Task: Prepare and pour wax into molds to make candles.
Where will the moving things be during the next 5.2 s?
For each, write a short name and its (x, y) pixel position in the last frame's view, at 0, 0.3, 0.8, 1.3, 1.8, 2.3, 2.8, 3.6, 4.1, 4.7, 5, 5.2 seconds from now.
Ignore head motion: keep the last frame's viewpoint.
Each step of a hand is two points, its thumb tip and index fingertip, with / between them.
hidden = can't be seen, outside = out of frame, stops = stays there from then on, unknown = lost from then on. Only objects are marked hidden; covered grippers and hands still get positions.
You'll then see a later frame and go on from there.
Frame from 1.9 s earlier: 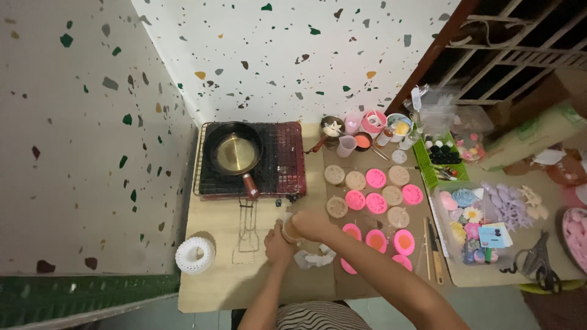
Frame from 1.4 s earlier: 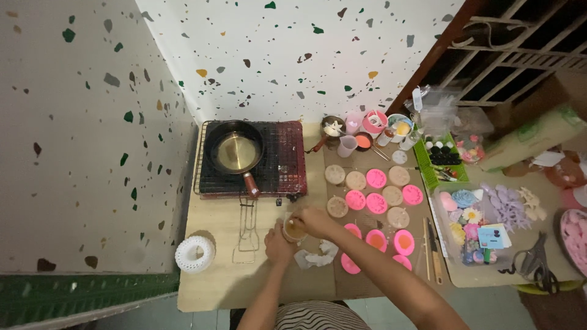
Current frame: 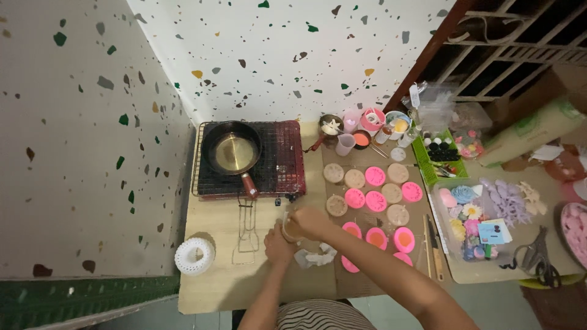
small metal stirring spoon: (288, 217) (292, 217) (292, 215) (292, 214) (290, 218) (290, 217) (289, 218) (302, 224) (308, 234) hidden hidden hidden
left hand: (300, 246)/(282, 225) (300, 245)/(282, 226) (299, 244)/(281, 224) (301, 245)/(279, 221) (297, 242)/(281, 222) (299, 244)/(283, 227) (300, 245)/(284, 227) (298, 246)/(282, 230) (288, 266)/(287, 262) (297, 243)/(306, 253) (293, 257)/(304, 262) (289, 266)/(298, 268)
right hand: (294, 228)/(295, 224) (296, 227)/(297, 223) (297, 225)/(299, 223) (293, 227)/(298, 224) (294, 224)/(295, 222) (293, 222)/(293, 219) (292, 222)/(293, 218) (310, 223)/(309, 220) (321, 241)/(316, 235) (269, 204)/(273, 196) (241, 188)/(245, 192) (245, 188)/(251, 191)

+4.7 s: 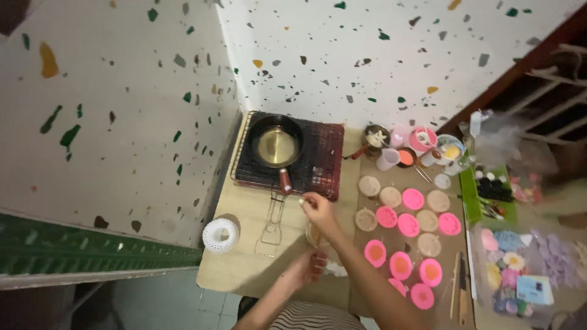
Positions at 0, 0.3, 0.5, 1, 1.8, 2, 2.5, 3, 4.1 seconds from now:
small black saucepan with brown handle: (276, 143) (276, 143) (278, 145) (319, 158) (361, 198) (359, 200) (355, 204) (353, 198) (283, 146)
left hand: (319, 248)/(326, 259) (312, 260)/(321, 267) (306, 268)/(314, 272) (299, 278)/(304, 281) (316, 287)/(316, 291) (315, 288)/(315, 291) (312, 288)/(315, 291) (309, 285)/(313, 287) (310, 274)/(308, 273)
right hand: (301, 203)/(305, 196) (276, 182)/(279, 186) (280, 182)/(284, 186) (333, 202)/(337, 207) (370, 244)/(381, 246) (370, 245)/(377, 245) (370, 247)/(375, 242) (371, 243)/(375, 245) (286, 184)/(292, 188)

